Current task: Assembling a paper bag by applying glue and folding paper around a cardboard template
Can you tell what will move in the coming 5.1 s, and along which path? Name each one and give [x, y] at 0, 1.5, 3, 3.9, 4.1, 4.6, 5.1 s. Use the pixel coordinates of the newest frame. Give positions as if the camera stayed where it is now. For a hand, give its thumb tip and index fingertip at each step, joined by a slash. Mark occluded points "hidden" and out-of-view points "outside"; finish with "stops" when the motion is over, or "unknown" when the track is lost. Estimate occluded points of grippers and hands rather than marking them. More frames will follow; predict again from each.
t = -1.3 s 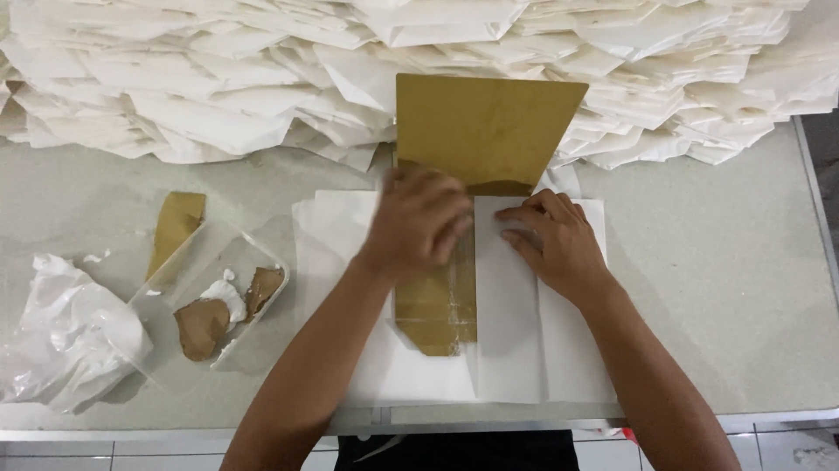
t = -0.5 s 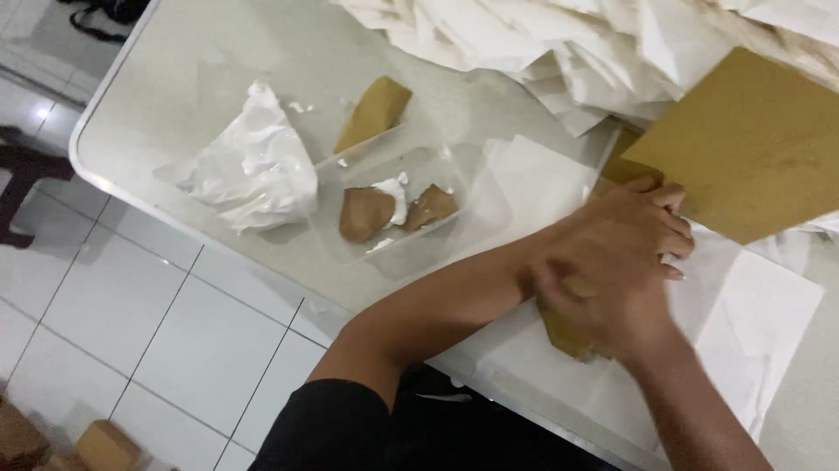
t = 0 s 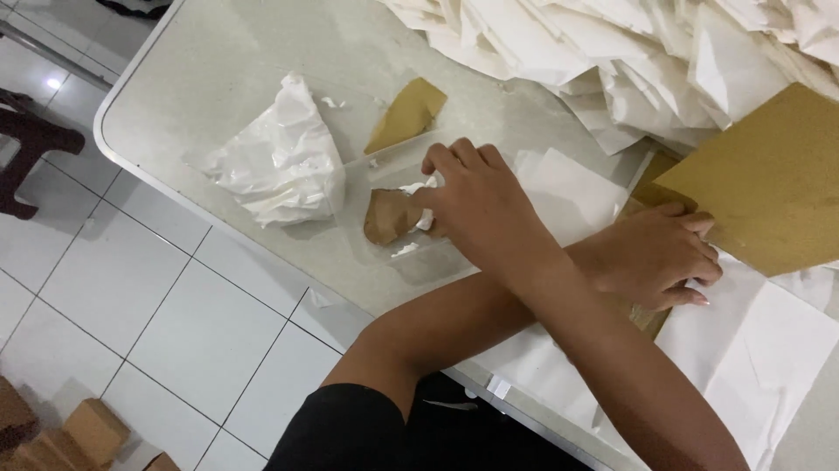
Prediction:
brown cardboard glue spreader: [389, 216] [542, 188] [739, 318] [741, 327] [776, 304] [771, 309] [811, 301]
folded white paper sheet: [692, 351] [669, 363] [691, 369] [701, 369] [698, 366] [702, 371] [703, 371]
left hand: [708, 304]/[679, 287] [705, 282]/[692, 271] [687, 251]/[708, 252] [687, 256]/[717, 258] [681, 258]/[711, 261] [683, 279]/[698, 283] [698, 287]/[685, 283]
right hand: [462, 199]/[426, 210] [610, 212]/[608, 201] [705, 363]/[776, 309] [746, 327]/[762, 290] [801, 301]/[819, 284] [825, 359]/[771, 296] [818, 306]/[815, 301]

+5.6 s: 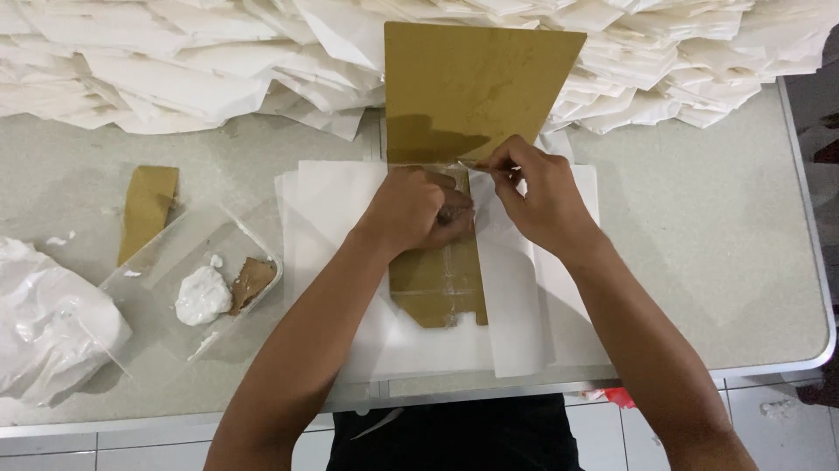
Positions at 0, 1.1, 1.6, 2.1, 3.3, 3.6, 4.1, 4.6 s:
brown cardboard glue spreader: [482, 166] [519, 167] [513, 171] [513, 169] [504, 170] [503, 169] [475, 173] [457, 172]
left hand: [471, 212]/[445, 216] [464, 224]/[450, 221] [476, 308]/[498, 285] [483, 319]/[509, 307] [480, 320]/[496, 306] [492, 320]/[504, 305] [487, 314]/[485, 307] [488, 315]/[473, 313]
right hand: [498, 175]/[493, 169] [515, 174]/[528, 171] [508, 174]/[518, 173] [513, 171]/[518, 171] [501, 173]/[510, 174] [500, 173]/[509, 174] [499, 168]/[482, 173] [476, 175]/[461, 172]

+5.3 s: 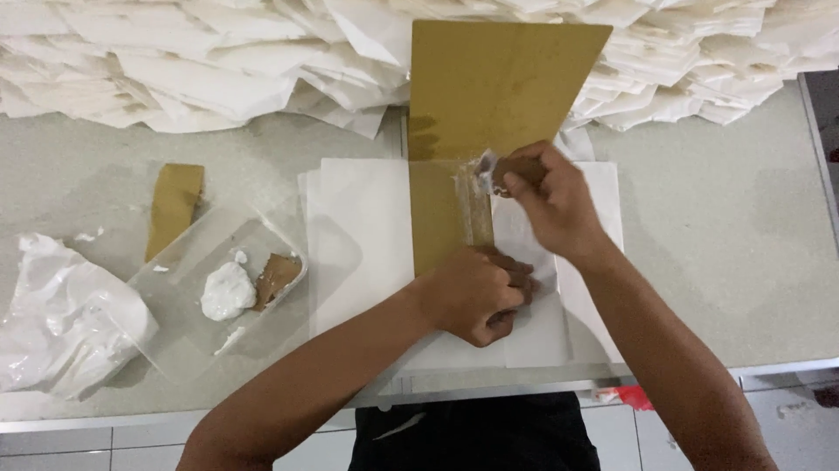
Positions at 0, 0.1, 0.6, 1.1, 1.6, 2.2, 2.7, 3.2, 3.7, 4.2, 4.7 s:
brown cardboard glue spreader: [509, 174] [517, 173] [512, 188] [500, 176] [488, 178] [522, 162] [527, 162] [528, 159] [527, 163] [502, 176] [558, 158]
folded white paper sheet: [531, 266] [532, 266] [534, 266] [531, 264] [531, 261] [528, 258] [532, 266] [532, 266] [531, 268] [539, 270] [572, 264]
left hand: [518, 313]/[502, 310] [519, 314]/[501, 309] [514, 316]/[506, 308] [516, 314]/[501, 308] [515, 311]/[513, 303] [519, 309]/[522, 302] [447, 145]/[392, 102] [497, 190]/[407, 110] [473, 156]/[401, 109] [416, 129]/[417, 133] [412, 129]/[414, 134]
right hand: [511, 176]/[509, 163] [522, 177]/[522, 161] [531, 191]/[516, 187] [518, 179]/[513, 184] [507, 181]/[496, 186] [533, 172]/[526, 171] [534, 168]/[532, 155] [540, 168]/[539, 152] [528, 172]/[525, 158] [514, 183]/[494, 177] [559, 166]/[568, 161]

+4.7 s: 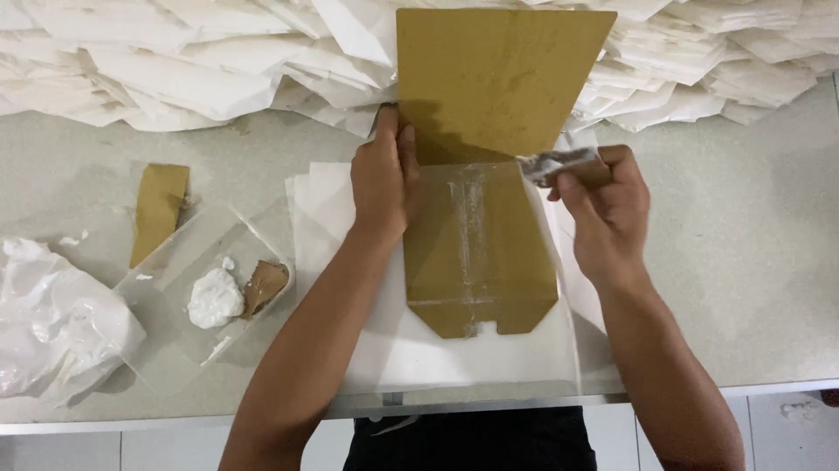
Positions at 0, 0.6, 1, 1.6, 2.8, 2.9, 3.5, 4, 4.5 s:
brown cardboard glue spreader: [561, 166] [578, 290] [503, 304] [479, 314] [540, 283] [541, 278] [589, 210] [486, 173] [499, 165]
folded white paper sheet: [572, 281] [583, 267] [528, 264] [526, 267] [519, 259] [519, 256] [527, 276] stops
left hand: [405, 131]/[407, 136] [402, 131]/[401, 146] [403, 132]/[401, 147] [434, 141]/[408, 137] [502, 289]/[497, 279] [507, 309]/[499, 299] [506, 320]/[489, 317] [500, 330]/[470, 323] [503, 329]/[480, 324]
right hand: [562, 176]/[571, 170] [586, 299]/[591, 288] [508, 311]/[501, 303] [479, 315]/[470, 314] [552, 288]/[547, 279] [555, 282]/[550, 272] [594, 219]/[600, 200] [509, 177]/[482, 173] [507, 169]/[493, 163]

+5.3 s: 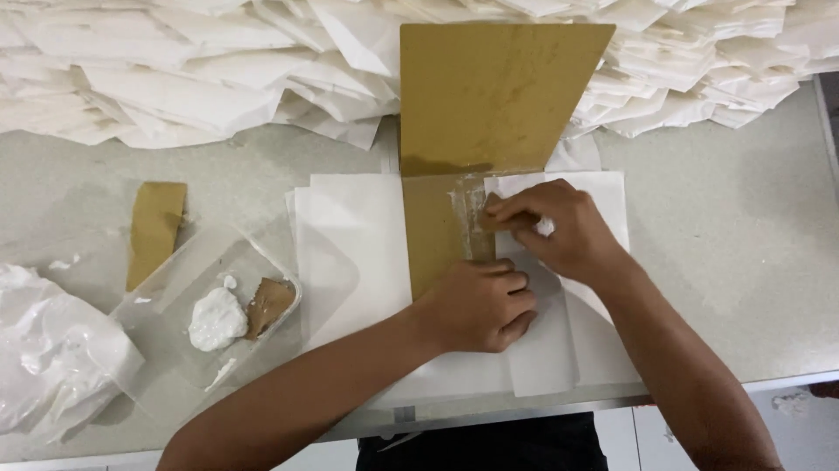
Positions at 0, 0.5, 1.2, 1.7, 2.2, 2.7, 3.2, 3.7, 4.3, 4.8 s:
brown cardboard glue spreader: [499, 215] [501, 201] [223, 337] [168, 312] [549, 260] [536, 235] [515, 226] [494, 254] [540, 248] [518, 253]
folded white paper sheet: [536, 285] [542, 286] [558, 236] [548, 245] [538, 288] [536, 289] [538, 296] [543, 313] [536, 295] [532, 297]
left hand: [530, 309]/[507, 313] [533, 310]/[511, 314] [465, 303]/[463, 302] [486, 311]/[489, 311] [531, 319]/[510, 315] [538, 326]/[515, 324] [451, 181]/[399, 135] [515, 206]/[547, 176] [522, 196]/[531, 180] [528, 179]/[532, 173]
right hand: [513, 223]/[500, 220] [514, 213]/[506, 204] [243, 317]/[234, 326] [189, 305]/[171, 304] [537, 271]/[571, 256] [557, 240]/[548, 246] [533, 228]/[527, 235] [520, 252]/[505, 256] [549, 246]/[554, 257] [533, 251]/[531, 260]

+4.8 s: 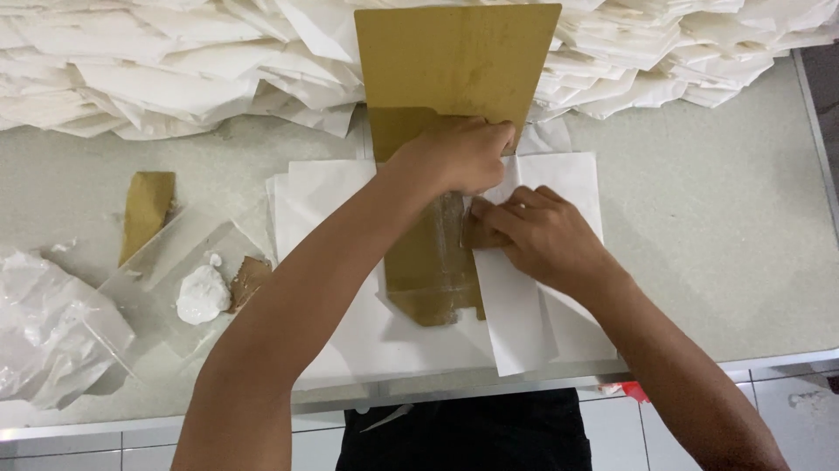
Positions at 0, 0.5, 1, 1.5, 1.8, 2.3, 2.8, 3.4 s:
brown cardboard glue spreader: [485, 226] [503, 236] [489, 274] [491, 219] [480, 246] [473, 245] [465, 278] [499, 320]
folded white paper sheet: [507, 273] [505, 271] [505, 270] [508, 271] [507, 287] [507, 286] [503, 249] [506, 266]
left hand: [495, 156]/[502, 152] [495, 161]/[495, 171] [506, 161]/[498, 177] [512, 161]/[497, 180] [510, 164]/[497, 188] [522, 164]/[510, 186] [520, 163]/[508, 186] [510, 178]/[510, 193]
right hand: [499, 224]/[497, 232] [520, 242]/[509, 242] [490, 272]/[482, 280] [509, 215]/[487, 216] [487, 249]/[484, 259] [491, 256]/[473, 255] [474, 277]/[466, 275] [518, 319]/[490, 330]

